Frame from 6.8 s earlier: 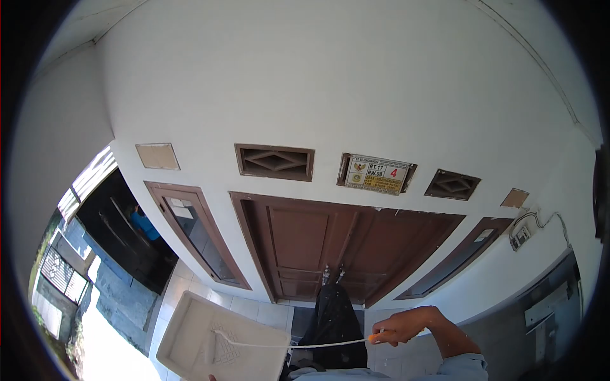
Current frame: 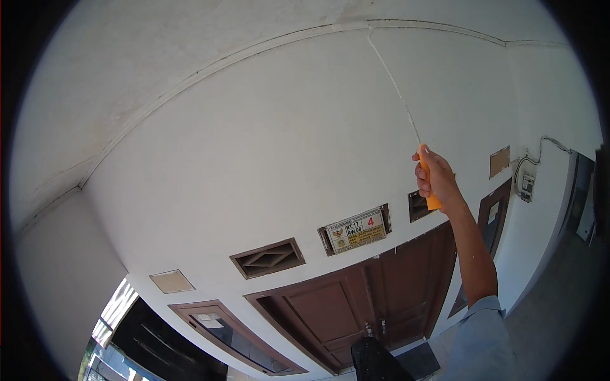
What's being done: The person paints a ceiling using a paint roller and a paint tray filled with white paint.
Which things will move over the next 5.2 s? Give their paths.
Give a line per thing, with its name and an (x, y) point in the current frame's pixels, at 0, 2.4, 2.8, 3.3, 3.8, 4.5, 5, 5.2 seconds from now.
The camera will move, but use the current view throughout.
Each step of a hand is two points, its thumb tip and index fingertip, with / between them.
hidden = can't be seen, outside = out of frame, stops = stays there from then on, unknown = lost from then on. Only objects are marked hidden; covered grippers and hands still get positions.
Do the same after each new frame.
paint roller with orange handle: hidden (409, 109) (413, 117) (404, 113) (396, 118) (392, 117) (385, 121) (373, 119)

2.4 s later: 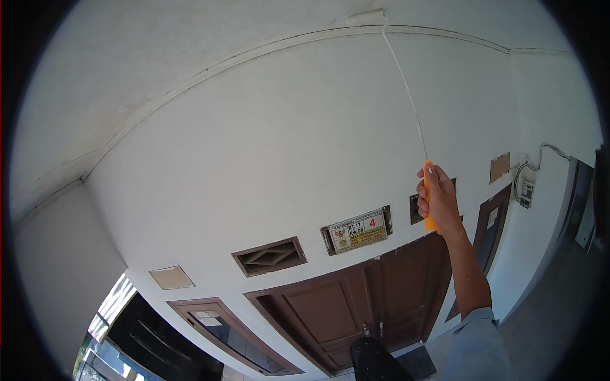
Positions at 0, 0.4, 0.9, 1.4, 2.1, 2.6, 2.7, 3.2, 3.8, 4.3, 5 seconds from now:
paint roller with orange handle: (416, 112) (419, 120) (411, 116) (403, 121) (399, 120) (392, 123) (381, 121) (378, 123) (377, 123) (376, 118) (351, 236)
left hand: (301, 380)/outside (301, 377)/(305, 380) (303, 375)/(306, 377) (304, 374)/(307, 377) (306, 373)/(309, 375) (306, 370)/(309, 373) (307, 370)/(309, 372) (308, 369)/(311, 371) (310, 367)/(313, 370) (310, 367)/(313, 369) outside
right hand: (430, 161)/(422, 176) (430, 180)/(421, 193) (419, 174)/(410, 187) (410, 157)/(402, 170) (411, 156)/(402, 170) (403, 163)/(394, 177) (395, 156)/(387, 171) (391, 168)/(381, 181) (388, 162)/(379, 177) (388, 155)/(380, 169) (386, 300)/(385, 309)

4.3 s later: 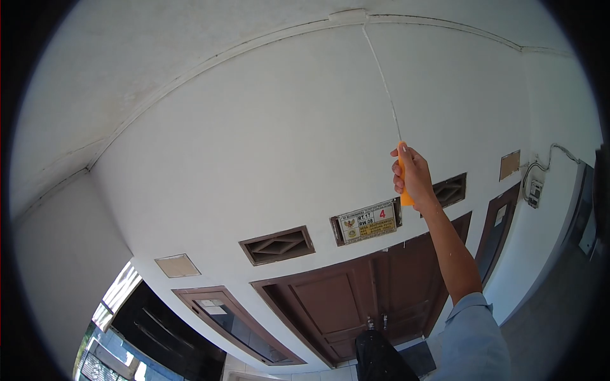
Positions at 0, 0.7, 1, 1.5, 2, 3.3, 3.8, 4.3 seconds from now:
paint roller with orange handle: (393, 107) (363, 226) (317, 260) (305, 373) outside (339, 373) (333, 370) (334, 372)
white paint tray: (253, 377) outside outside outside stops
left hand: (314, 359)/(317, 361) outside outside outside stops
right hand: (404, 144)/(395, 159) (396, 293)/(394, 302) (393, 320)/(395, 323) (387, 362)/(396, 364) (370, 379)/outside (406, 342)/(410, 331) (397, 328)/(395, 320) (396, 332)/(396, 326)

